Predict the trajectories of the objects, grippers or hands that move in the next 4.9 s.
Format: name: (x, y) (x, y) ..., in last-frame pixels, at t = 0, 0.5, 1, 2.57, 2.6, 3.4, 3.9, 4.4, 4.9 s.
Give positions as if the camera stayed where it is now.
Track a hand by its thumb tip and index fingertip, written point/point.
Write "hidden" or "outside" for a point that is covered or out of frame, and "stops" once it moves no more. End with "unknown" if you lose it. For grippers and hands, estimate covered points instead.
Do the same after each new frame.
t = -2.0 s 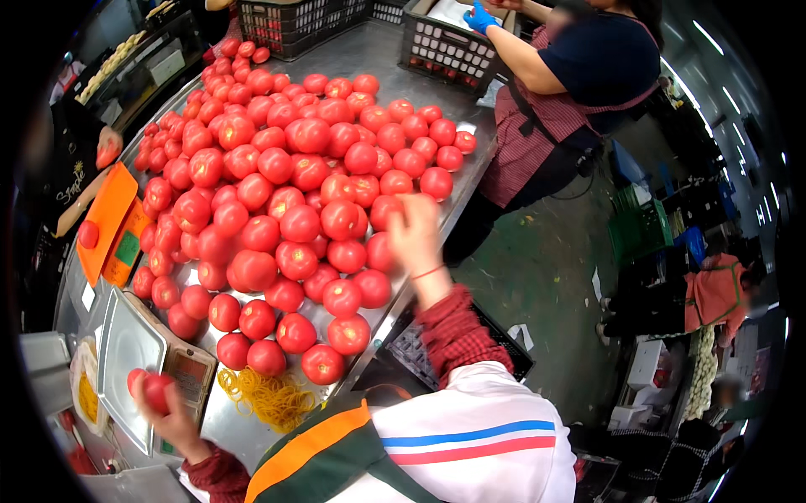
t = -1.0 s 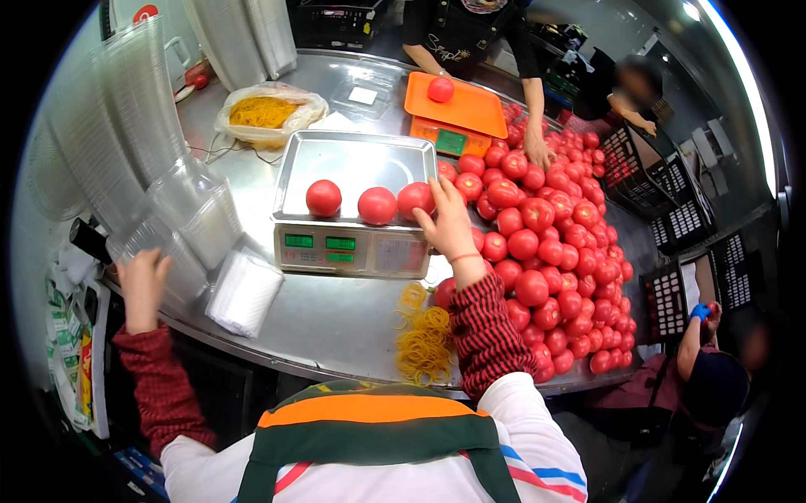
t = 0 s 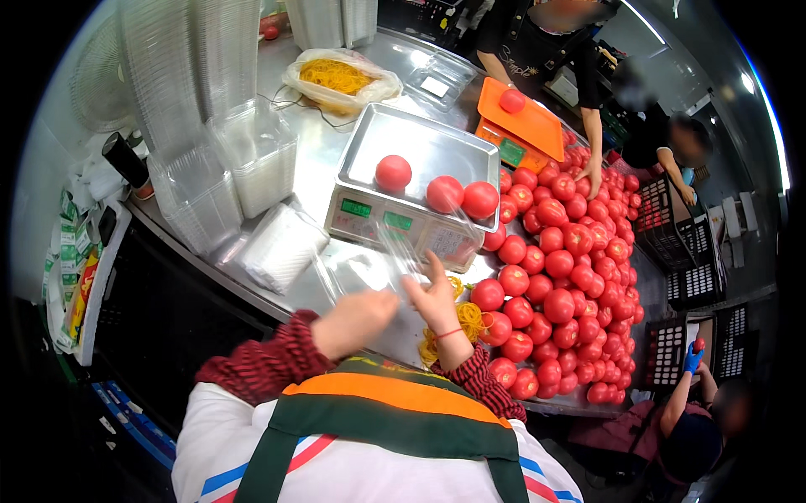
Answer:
red tomato: (445, 194) (445, 194) (445, 194) (382, 324) (380, 323) (380, 323) (383, 324) stops
red tomato: (393, 174) (393, 174) (393, 174) (376, 293) (376, 293) (382, 291) (381, 291) (373, 299) (374, 294)
clear plastic clamshell box: (384, 270) (398, 301) (396, 303) stops
white paper pad: hidden (287, 241) (391, 315) stops
left hand: (375, 310)/(385, 301) (290, 261)/(288, 258) (392, 268)/(404, 243) (377, 285)/(390, 268) (375, 285)/(389, 268) (377, 300)/(397, 287) (379, 298)/(392, 288) (365, 312)/(378, 293) (360, 248)/(355, 230)
right hand: (410, 282)/(422, 257) (436, 284)/(448, 270) (477, 248)/(489, 240) (374, 336)/(386, 305) (375, 337)/(386, 308) (387, 340)/(392, 315) (391, 340)/(398, 316) (395, 344)/(401, 315) (427, 337)/(435, 319)

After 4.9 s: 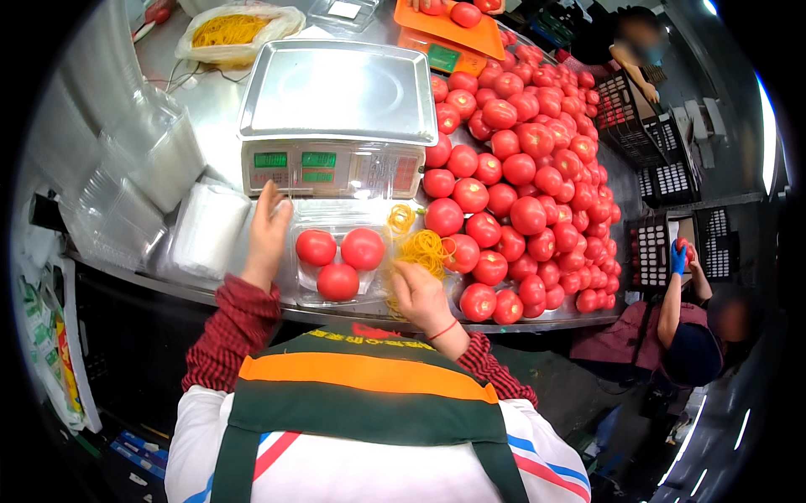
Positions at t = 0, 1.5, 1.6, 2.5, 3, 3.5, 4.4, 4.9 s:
red tomato: (338, 282) (356, 332) (361, 334) (497, 489) outside hidden hidden hidden
red tomato: (316, 248) (359, 269) (367, 271) outside outside hidden hidden hidden
red tomato: (363, 249) (397, 267) (406, 271) (465, 501) outside hidden hidden hidden
clear plastic clamshell box: (339, 258) (370, 293) (377, 296) (484, 499) outside hidden hidden hidden
yellow rubber band: hidden hidden hidden (480, 499) outside hidden hidden hidden
red tomato: hidden hidden hidden hidden hidden hidden (402, 249) (385, 171)
left hand: (286, 203)/(279, 184) (331, 241)/(375, 253) (345, 251)/(386, 259) (494, 500)/(510, 485) (460, 490)/(459, 482) (454, 453)/(457, 444) (397, 204)/(411, 225) (348, 94)/(352, 80)
right hand: (386, 281)/(390, 259) (393, 270)/(398, 256) (412, 272)/(412, 253) outside outside (481, 497)/(485, 494) (476, 276)/(481, 259) (557, 291)/(562, 286)

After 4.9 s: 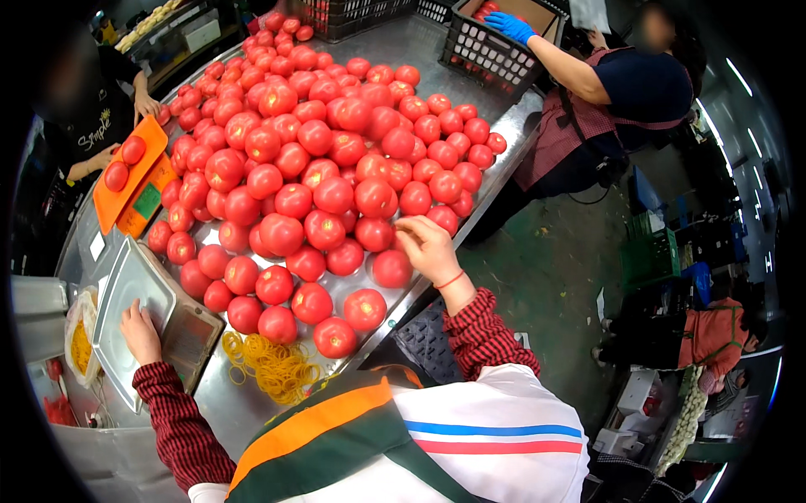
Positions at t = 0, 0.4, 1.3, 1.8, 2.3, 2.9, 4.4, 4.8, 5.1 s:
red tomato: (181, 352) (141, 331) stops
red tomato: (392, 268) (385, 270) (137, 364) stops
red tomato: hidden hidden hidden (323, 133) (159, 293) stops
clear plastic clamshell box: hidden hidden hidden hidden hidden (165, 496) (215, 424) (198, 438) (166, 448)
white paper pad: hidden hidden hidden hidden hidden hidden (189, 453) (187, 457) (231, 431)
left hand: (141, 311)/(134, 299) (176, 320)/(154, 299) (134, 358)/(122, 350) (136, 359)/(125, 351) (141, 370)/(118, 362) (156, 498)/(158, 498) (209, 452)/(207, 453) (203, 448)/(199, 446) (189, 392)/(161, 382)
right hand: (400, 233)/(400, 222) (388, 285)/(378, 259) (274, 234)/(272, 224) (307, 136)/(322, 117) (173, 305)/(148, 292) (236, 386)/(229, 382) (236, 350)/(223, 320) (221, 339)/(211, 312) (179, 312)/(163, 282)

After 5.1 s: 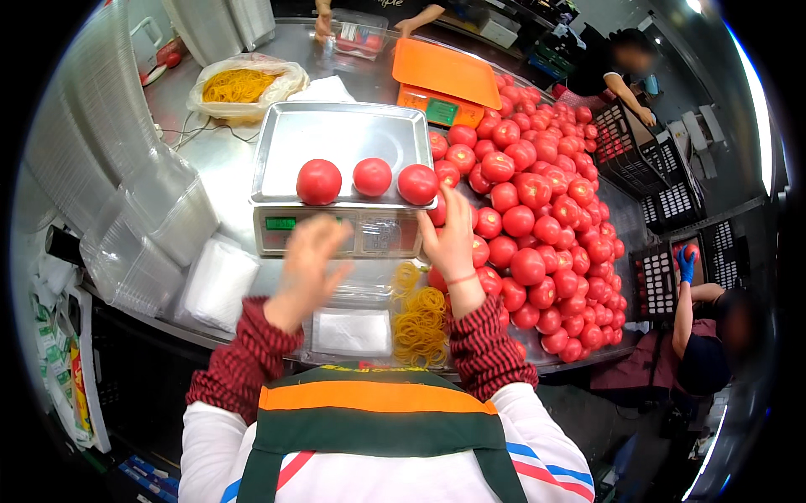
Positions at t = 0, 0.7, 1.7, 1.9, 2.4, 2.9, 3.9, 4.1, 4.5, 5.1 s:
red tomato: (371, 177) (371, 177) (371, 177) (371, 177) (333, 333) hidden hidden hidden outside hidden
red tomato: (319, 182) (338, 318) (327, 311) (327, 311) (313, 289) (263, 275) hidden hidden outside hidden
red tomato: (418, 184) (372, 319) (373, 314) (373, 314) (362, 307) (289, 332) hidden hidden outside hidden
clear plastic clamshell box: (355, 308) (355, 308) (355, 308) (348, 331) (349, 326) (297, 321) outside outside outside hidden
yellow rubber band: hidden hidden hidden hidden hidden (427, 293) (494, 458) (504, 484) outside hidden
left hand: (341, 261)/(338, 227) (342, 331)/(354, 302) (298, 269)/(295, 245) (291, 255)/(312, 249) (282, 327)/(277, 301) (240, 299)/(279, 284) (462, 422)/(462, 428) (512, 466)/(511, 455) outside/(480, 499) (448, 446)/(456, 435)
right hand: (417, 213)/(440, 185) (366, 336)/(368, 291) (376, 342)/(377, 323) (398, 343)/(397, 329) (364, 365)/(373, 351) (427, 302)/(428, 303) outside/(510, 486) (496, 501)/(509, 480) outside outside

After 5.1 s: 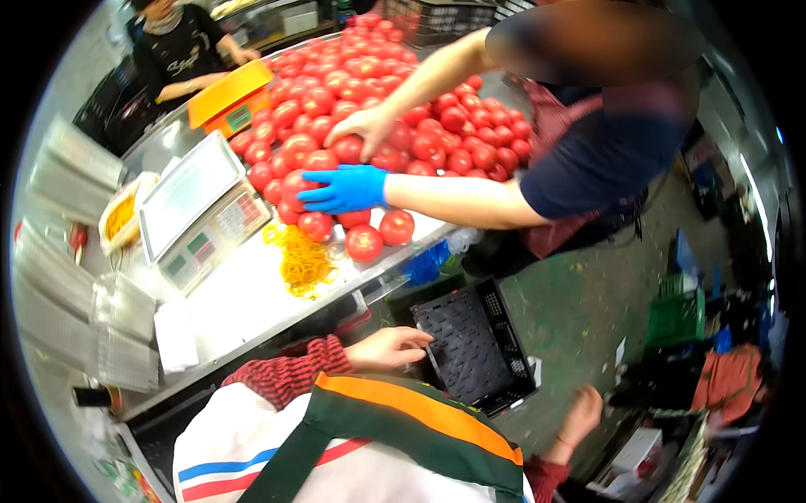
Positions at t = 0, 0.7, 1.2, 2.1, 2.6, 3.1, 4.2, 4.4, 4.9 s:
large red tomato: hidden (301, 186) (188, 209) (175, 206) (175, 206) (175, 206) (175, 206) (175, 206) (187, 247)
large red tomato: hidden (303, 147) (303, 148) (213, 168) (213, 168) (213, 168) (213, 168) (213, 168) (245, 186)
clear plastic clamshell box: hidden hidden hidden (122, 372) (129, 377) (78, 307) (234, 273) stops
left hand: (418, 352)/(426, 338) (262, 285)/(264, 267) (174, 208)/(185, 203) (123, 366)/(121, 369) (121, 374)/(124, 385) (93, 336)/(90, 332) (228, 301)/(224, 292) (221, 253)/(208, 228) (198, 254)/(191, 232)
right hand: (574, 403)/(575, 397) (302, 206)/(298, 175) (304, 164)/(305, 139) (239, 202)/(233, 190) (274, 236)/(270, 230) (253, 276)/(244, 264) (266, 221)/(268, 203) (234, 190)/(236, 149) (246, 175)/(239, 173)

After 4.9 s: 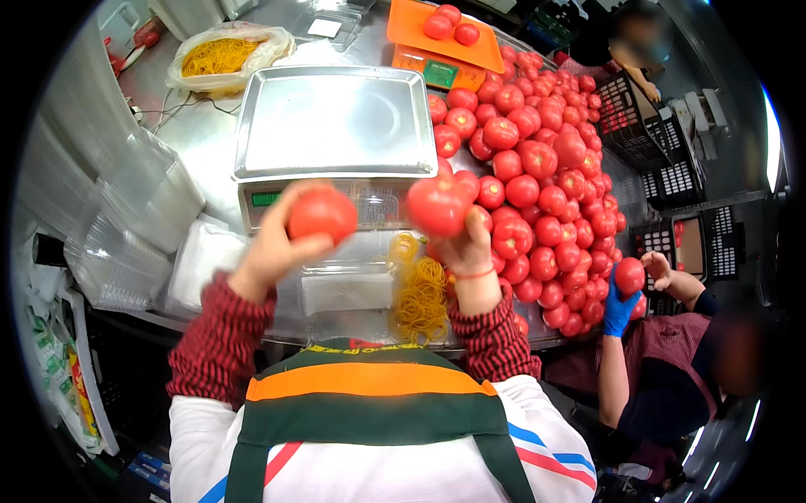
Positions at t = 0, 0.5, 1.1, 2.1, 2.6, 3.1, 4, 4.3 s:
large red tomato: (321, 215) (337, 307) (325, 301) (301, 275) (308, 276) (316, 277) (311, 271) (267, 264)
large red tomato: (440, 205) (373, 305) (372, 298) (372, 298) (349, 284) (354, 282) (358, 277) (321, 288)
clear plastic clamshell box: (349, 279) (349, 279) (350, 300) (326, 284) (333, 285) (333, 285) (336, 279) (298, 281)
left hand: (335, 241)/(330, 190) (343, 326)/(351, 292) (303, 265)/(308, 240) (300, 297)/(277, 257) (321, 295)/(313, 248) (324, 299)/(313, 252) (294, 293)/(286, 274) (262, 295)/(288, 269)
right hand: (462, 208)/(435, 175) (370, 324)/(362, 282) (415, 314)/(398, 307) (371, 311)/(380, 277) (347, 303)/(339, 263) (359, 299)/(353, 266) (378, 315)/(380, 297) (338, 340)/(343, 328)

